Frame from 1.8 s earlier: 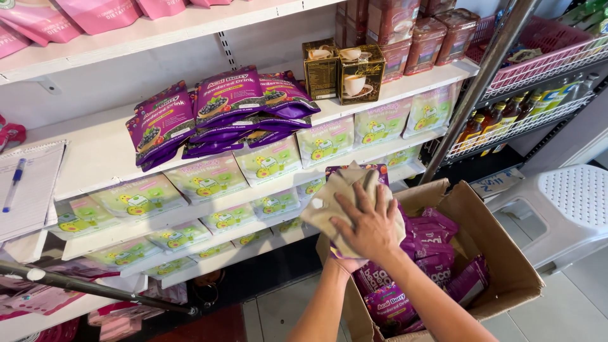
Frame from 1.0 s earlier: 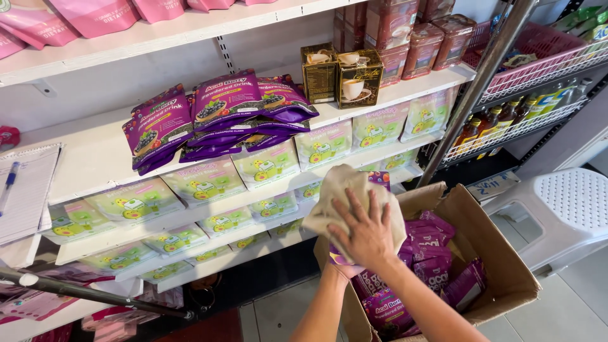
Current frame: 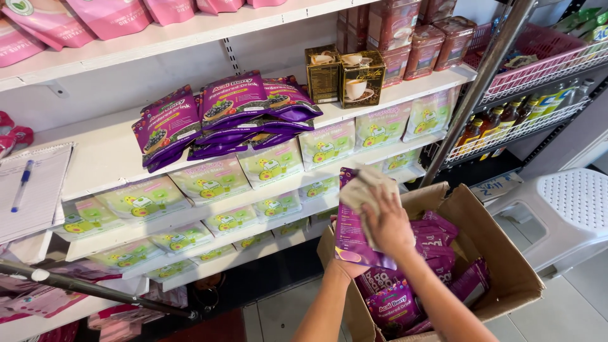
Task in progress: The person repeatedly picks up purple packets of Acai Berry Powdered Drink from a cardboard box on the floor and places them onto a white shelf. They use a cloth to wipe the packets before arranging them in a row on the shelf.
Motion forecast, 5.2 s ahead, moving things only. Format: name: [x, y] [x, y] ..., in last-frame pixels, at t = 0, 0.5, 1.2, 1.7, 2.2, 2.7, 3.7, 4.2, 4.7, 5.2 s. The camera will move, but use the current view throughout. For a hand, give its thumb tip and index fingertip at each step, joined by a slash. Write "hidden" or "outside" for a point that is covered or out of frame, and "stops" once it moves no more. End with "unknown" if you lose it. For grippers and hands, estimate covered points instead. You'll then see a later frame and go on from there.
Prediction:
beige cloth: [369, 198] [392, 229] [349, 153] [349, 121] [434, 153] [510, 217] [504, 259] [472, 209] [414, 174] [349, 187]
purple Acai Berry drink packet: [361, 220] [367, 186] [272, 98] [289, 94] [256, 81] stops
purple Acai Berry drink packet: [470, 283] [470, 283] [470, 283] [470, 283] [470, 283] [470, 283] [470, 283] [436, 217] [395, 205] [367, 202]
left hand: [344, 217]/[374, 209] [367, 198]/[343, 182] [252, 108]/[232, 100] [284, 91]/[256, 81] [397, 156]/[388, 125] [443, 207]/[437, 184] [442, 270]/[442, 270] [427, 218]/[432, 216] [371, 191]/[390, 200] [333, 201]/[353, 200]
right hand: [363, 208]/[375, 186] [386, 217]/[383, 207] [352, 133]/[350, 129] [346, 108]/[346, 102] [427, 147]/[430, 136] [504, 210]/[511, 206] [499, 255]/[503, 253] [458, 216]/[465, 210] [409, 184]/[423, 171] [329, 207]/[337, 180]

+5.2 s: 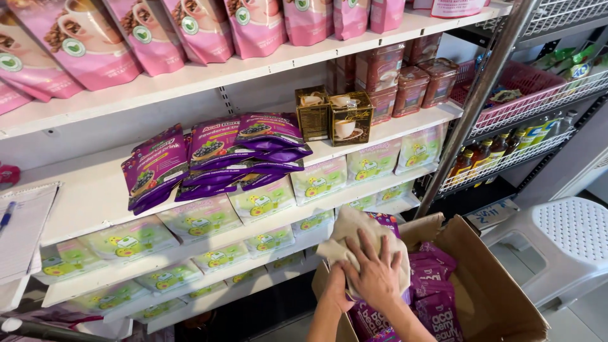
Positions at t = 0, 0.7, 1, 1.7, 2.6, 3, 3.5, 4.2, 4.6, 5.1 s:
beige cloth: [361, 245] [360, 246] [378, 237] [415, 262] [386, 244] [375, 241] [410, 239] [367, 237] [407, 234] [377, 228]
purple Acai Berry drink packet: [378, 256] [364, 252] [366, 260] [386, 241] [366, 248] [382, 245] [376, 257] [370, 263] [369, 258] [374, 264]
left hand: [344, 255]/[364, 254] [336, 247]/[360, 247] [345, 246]/[368, 253] [372, 243]/[355, 228] [349, 240]/[372, 238] [354, 240]/[381, 225] [362, 260]/[381, 262] [337, 250]/[373, 240] [333, 245]/[369, 241] [344, 246]/[376, 235]
right hand: [342, 266]/[348, 237] [345, 265]/[349, 236] [361, 250]/[371, 225] [403, 257]/[402, 249] [381, 256]/[392, 236] [356, 271]/[366, 229] [419, 230]/[419, 232] [365, 249]/[369, 225] [421, 227]/[425, 221] [372, 237]/[379, 213]

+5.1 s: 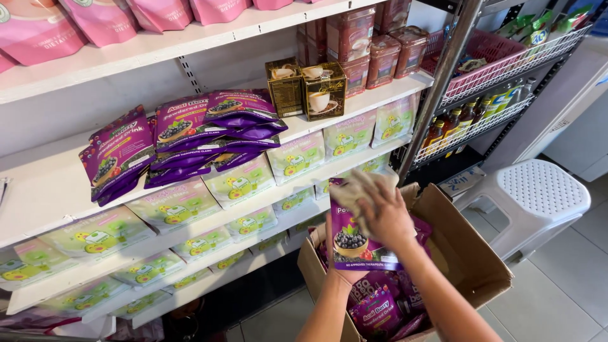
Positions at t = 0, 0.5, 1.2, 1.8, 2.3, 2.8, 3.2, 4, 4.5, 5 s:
beige cloth: [361, 195] [348, 217] [378, 250] [347, 257] [265, 210] [187, 173] [220, 161] [422, 215] [379, 276] [412, 254]
purple Acai Berry drink packet: [361, 228] [348, 223] [330, 225] [320, 196] [224, 154] [146, 142] [127, 140] stops
purple Acai Berry drink packet: [375, 314] [375, 314] [375, 314] [375, 314] [375, 314] [375, 314] [375, 314] [375, 314] [375, 314] [385, 263]
left hand: [331, 214]/[361, 201] [318, 223]/[345, 211] [295, 219]/[324, 212] [263, 231]/[273, 213] [186, 210]/[203, 211] [114, 160]/[135, 162] [168, 159]/[162, 167] [379, 222]/[371, 192] [385, 245]/[379, 226] [372, 253]/[364, 254]
right hand: [358, 204]/[362, 181] [348, 234]/[354, 210] [378, 221]/[359, 229] [346, 232]/[340, 226] [255, 191]/[259, 172] [186, 189]/[193, 157] [220, 181]/[225, 152] [420, 229]/[428, 210] [387, 295]/[374, 277] [408, 246]/[406, 241]

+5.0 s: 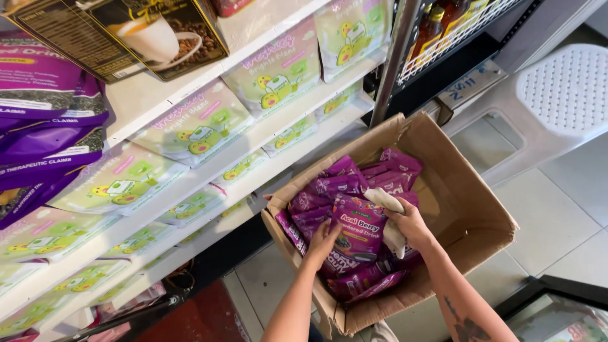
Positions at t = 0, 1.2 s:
beige cloth: [389, 219] [308, 196]
purple Acai Berry drink packet: [358, 229] [291, 271]
left hand: [341, 223]/[335, 219] [255, 247]/[295, 246]
right hand: [384, 210]/[383, 201] [309, 203]/[318, 176]

